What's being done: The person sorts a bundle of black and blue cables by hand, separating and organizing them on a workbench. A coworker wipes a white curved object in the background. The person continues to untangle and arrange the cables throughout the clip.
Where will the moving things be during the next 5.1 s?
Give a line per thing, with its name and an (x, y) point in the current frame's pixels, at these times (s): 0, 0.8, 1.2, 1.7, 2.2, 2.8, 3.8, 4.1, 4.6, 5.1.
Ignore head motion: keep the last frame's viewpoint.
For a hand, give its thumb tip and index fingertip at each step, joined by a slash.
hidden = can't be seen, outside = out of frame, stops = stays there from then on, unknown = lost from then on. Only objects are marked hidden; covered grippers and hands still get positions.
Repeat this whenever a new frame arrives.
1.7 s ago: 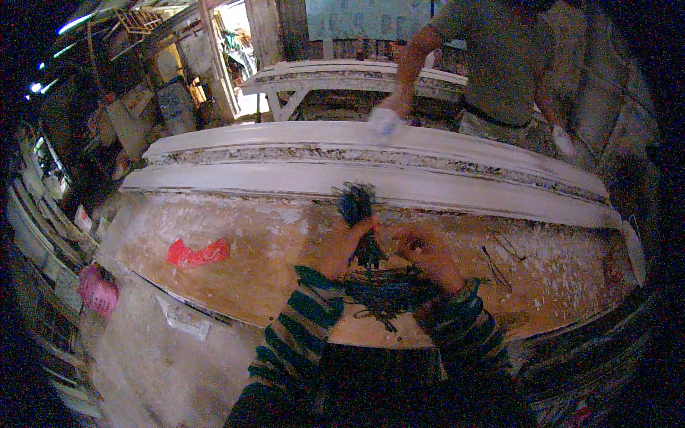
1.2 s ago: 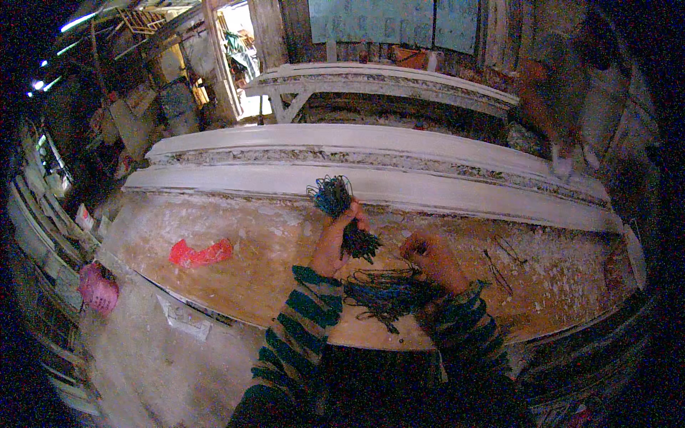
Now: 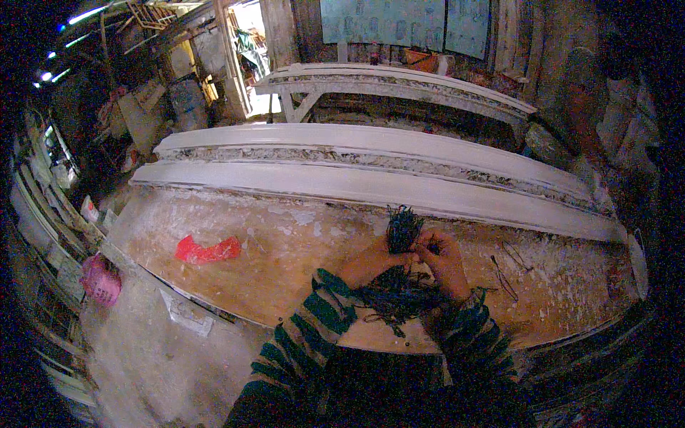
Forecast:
bundle of black and blue cables: (400, 238) (364, 224) (357, 221) (383, 233) (380, 231) (389, 235) (349, 215) (373, 229) (401, 237) (359, 220)
left hand: (416, 262)/(415, 253) (375, 217)/(378, 212) (366, 209)/(371, 212) (399, 241)/(393, 234) (394, 229)/(393, 225) (406, 238)/(404, 233) (357, 203)/(360, 211) (391, 226)/(392, 226) (415, 259)/(415, 244) (374, 216)/(374, 221)
right hand: (415, 247)/(418, 246) (410, 275)/(412, 269) (416, 263)/(418, 260) (419, 241)/(421, 240) (420, 238)/(423, 239) (406, 251)/(407, 244) (409, 280)/(410, 276) (417, 246)/(420, 246) (413, 247)/(418, 248) (419, 292)/(420, 288)

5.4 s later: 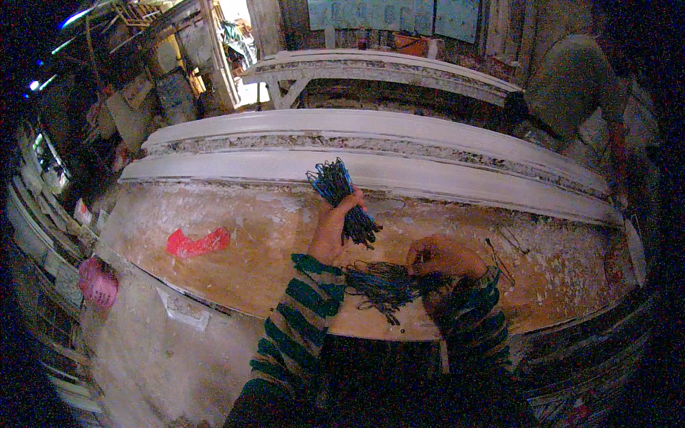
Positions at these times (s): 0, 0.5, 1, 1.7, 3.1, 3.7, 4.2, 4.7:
bundle of black and blue cables: (345, 202) (360, 210) (396, 222) (340, 202) (379, 218) (365, 212) (336, 199) (332, 199)
left hand: (356, 193)/(356, 194) (376, 209)/(376, 200) (407, 246)/(401, 234) (350, 192)/(354, 197) (399, 229)/(397, 226) (380, 207)/(381, 211) (343, 186)/(346, 189) (337, 186)/(340, 191)
right hand: (414, 275)/(413, 271) (419, 229)/(416, 220) (422, 220)/(422, 218) (398, 282)/(397, 269) (409, 231)/(411, 220) (407, 236)/(408, 225) (404, 268)/(402, 260) (414, 251)/(413, 247)

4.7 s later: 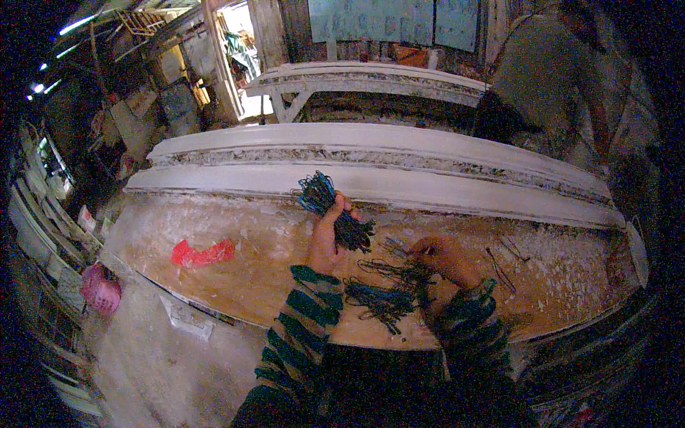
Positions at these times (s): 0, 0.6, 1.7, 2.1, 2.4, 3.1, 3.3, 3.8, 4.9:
bundle of black and blue cables: (334, 211) (355, 221) (383, 233) (357, 223) (363, 226) (348, 219) (340, 216) (373, 231) (367, 225)
thin blue looped cable: (401, 251) (408, 241) (408, 239) (414, 238) (415, 234) (406, 247) (425, 230) (413, 232) (408, 233)
left hand: (339, 198)/(341, 203) (372, 215)/(370, 214) (404, 250)/(402, 235) (373, 219)/(373, 215) (377, 222)/(378, 219) (356, 208)/(360, 211) (339, 200)/(349, 206) (392, 229)/(392, 223) (381, 218)/(390, 223)
right hand: (414, 261)/(413, 257) (412, 249)/(415, 248) (410, 241)/(411, 238) (414, 239)/(417, 236) (417, 232)/(418, 233) (407, 239)/(408, 242) (427, 226)/(428, 230) (419, 233)/(420, 233) (413, 239)/(415, 240)

